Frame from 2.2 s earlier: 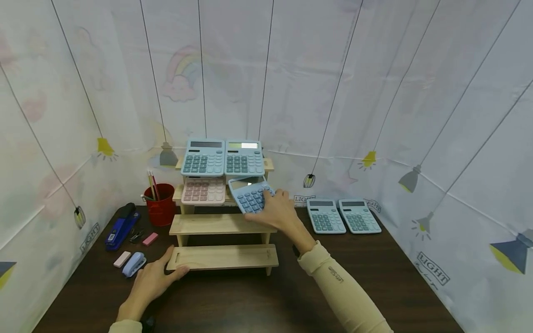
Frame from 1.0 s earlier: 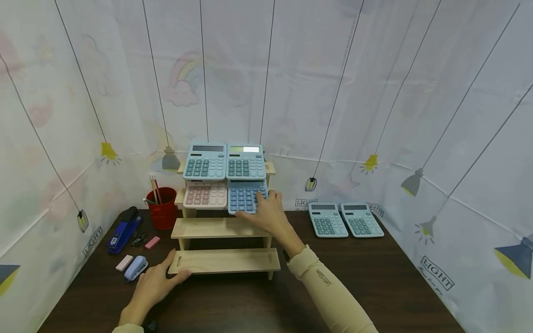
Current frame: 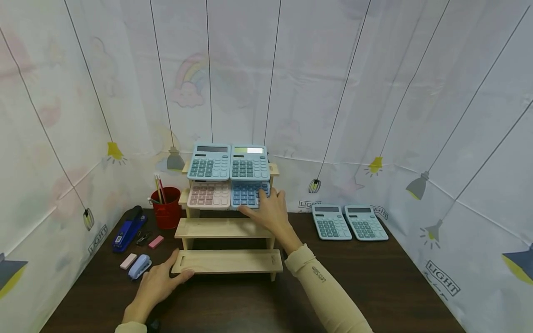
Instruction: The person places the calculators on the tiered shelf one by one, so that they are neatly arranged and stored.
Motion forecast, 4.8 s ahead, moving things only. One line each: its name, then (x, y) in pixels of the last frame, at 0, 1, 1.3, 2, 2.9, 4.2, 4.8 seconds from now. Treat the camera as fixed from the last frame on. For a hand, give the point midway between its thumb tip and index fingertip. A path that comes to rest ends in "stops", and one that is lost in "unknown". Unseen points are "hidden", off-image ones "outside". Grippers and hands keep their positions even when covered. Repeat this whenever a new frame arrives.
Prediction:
light teal calculator: (331, 222) (331, 222) (331, 222) (331, 221) (329, 222) (313, 222) (302, 229)
right hand: (260, 197) (317, 212) (331, 218) (336, 225) (336, 227) (325, 230) (314, 236)

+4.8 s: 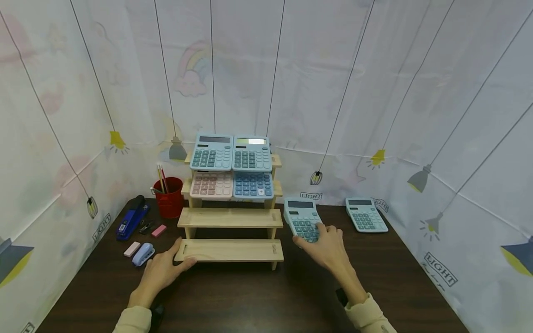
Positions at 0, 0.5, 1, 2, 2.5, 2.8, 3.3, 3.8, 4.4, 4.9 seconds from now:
light teal calculator: (304, 220) (287, 228) (275, 229) (257, 220) (244, 219) (233, 218) (217, 217) (210, 215) stops
right hand: (315, 228) (299, 236) (286, 240) (265, 225) (255, 226) (245, 225) (231, 224) (223, 222) (239, 224) (321, 217)

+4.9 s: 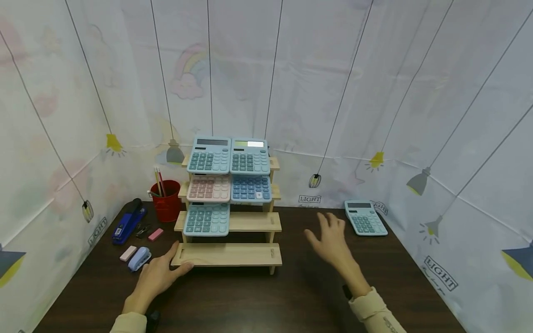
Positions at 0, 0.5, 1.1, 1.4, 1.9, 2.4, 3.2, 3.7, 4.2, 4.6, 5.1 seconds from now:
light teal calculator: (365, 218) (365, 218) (364, 218) (365, 217) (365, 216) (363, 220) (359, 231) (350, 234) (334, 233) (319, 231) (295, 230)
right hand: (319, 220) (370, 224) (380, 224) (378, 223) (371, 221) (370, 226) (368, 235) (361, 239) (346, 240) (331, 239) (308, 236)

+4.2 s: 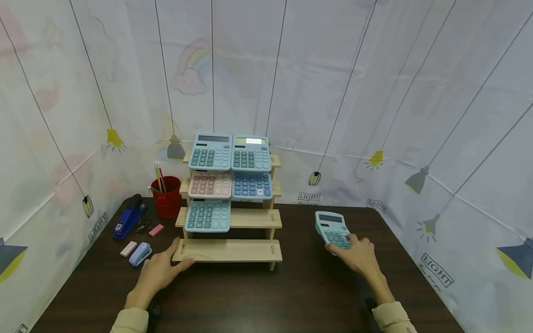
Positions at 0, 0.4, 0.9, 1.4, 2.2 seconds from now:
light teal calculator: (335, 230) (319, 228) (297, 227) (275, 229) (258, 222)
right hand: (346, 237) (331, 236) (309, 233) (288, 236) (270, 228)

